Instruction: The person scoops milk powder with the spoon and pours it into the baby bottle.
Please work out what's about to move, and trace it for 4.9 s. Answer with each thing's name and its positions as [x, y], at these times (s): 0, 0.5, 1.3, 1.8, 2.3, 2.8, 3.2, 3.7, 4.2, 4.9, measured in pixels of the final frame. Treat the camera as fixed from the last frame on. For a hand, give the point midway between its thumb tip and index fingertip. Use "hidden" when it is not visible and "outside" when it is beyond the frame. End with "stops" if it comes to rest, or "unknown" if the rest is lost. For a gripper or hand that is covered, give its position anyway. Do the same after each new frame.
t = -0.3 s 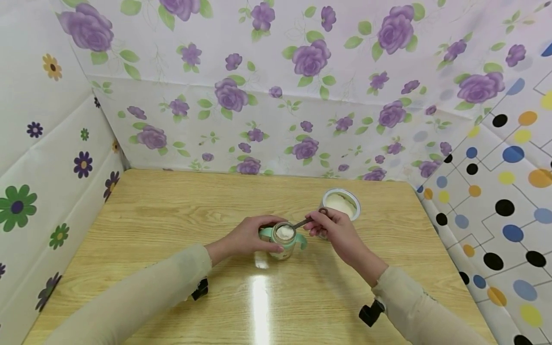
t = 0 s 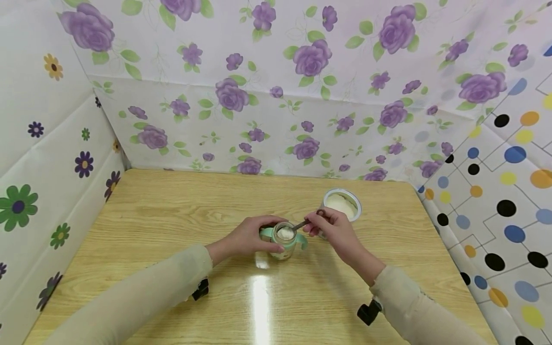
metal spoon: [302, 224] [300, 226] [301, 227] [305, 219] [319, 212] [356, 200] [364, 203] stops
left hand: [284, 234] [283, 235] [284, 235] [283, 235] [283, 234] [283, 234] [283, 234] [283, 233] [294, 206] [324, 199]
right hand: [303, 216] [300, 219] [303, 221] [310, 210] [328, 204] [365, 195] [371, 198] [365, 201] stops

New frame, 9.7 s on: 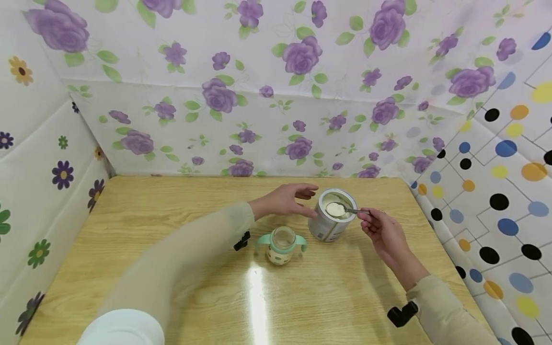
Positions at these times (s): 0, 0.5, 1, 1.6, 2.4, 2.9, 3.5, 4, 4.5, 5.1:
metal spoon: [352, 211] [350, 210] [351, 209] [351, 210] [349, 204] [322, 213] [308, 222] [303, 226] [299, 227] [297, 233]
left hand: [313, 200] [287, 207] [280, 229] [281, 238] stops
right hand: [361, 207] [360, 207] [361, 207] [360, 206] [358, 200] [335, 205] [317, 212] [308, 216] [301, 218] [296, 227]

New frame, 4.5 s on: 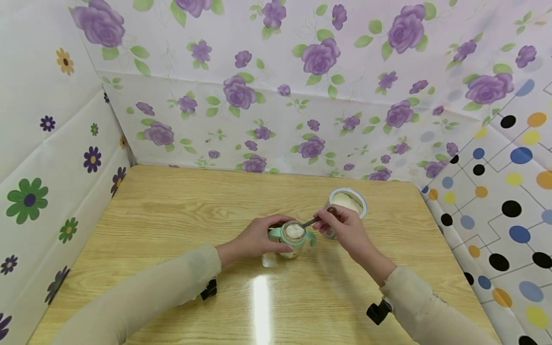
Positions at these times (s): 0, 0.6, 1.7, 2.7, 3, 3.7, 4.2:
metal spoon: [310, 222] [308, 228] [310, 230] [312, 223] [314, 222] [359, 201] [366, 202]
right hand: [313, 214] [308, 222] [311, 224] [316, 218] [319, 215] [366, 199] [370, 198]

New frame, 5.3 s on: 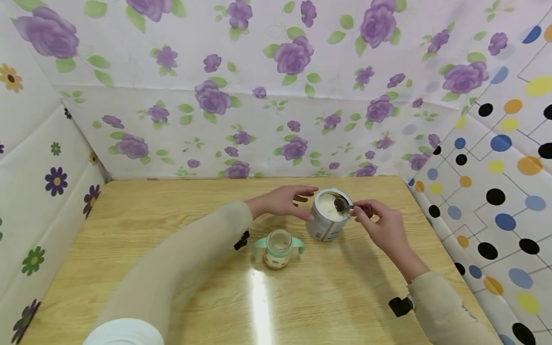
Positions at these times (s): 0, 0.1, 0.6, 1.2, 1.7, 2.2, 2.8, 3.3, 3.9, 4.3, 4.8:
metal spoon: [352, 207] [352, 207] [347, 206] [338, 207] [339, 213] [345, 210] [350, 211] stops
left hand: [310, 201] [312, 201] [318, 203] [318, 203] [319, 204] [319, 204] [322, 203] [323, 204] [323, 204] [323, 204] [312, 200]
right hand: [349, 206] [349, 207] [344, 208] [336, 207] [340, 211] [351, 207] [359, 207] stops

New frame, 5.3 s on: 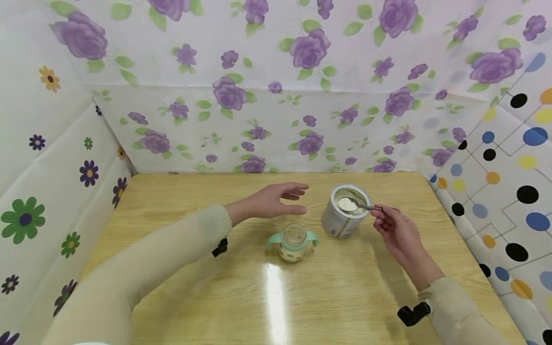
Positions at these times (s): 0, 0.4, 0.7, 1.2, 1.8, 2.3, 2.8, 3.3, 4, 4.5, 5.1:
metal spoon: [365, 206] [363, 207] [363, 207] [364, 207] [364, 206] [364, 198] [332, 208] [318, 221] [313, 223] [312, 224] [308, 230]
left hand: [303, 198] [294, 219] [291, 229] [293, 235] stops
right hand: [374, 205] [374, 204] [374, 202] [374, 201] [373, 202] [374, 194] [345, 201] [326, 210] [317, 212] [314, 214] [309, 224]

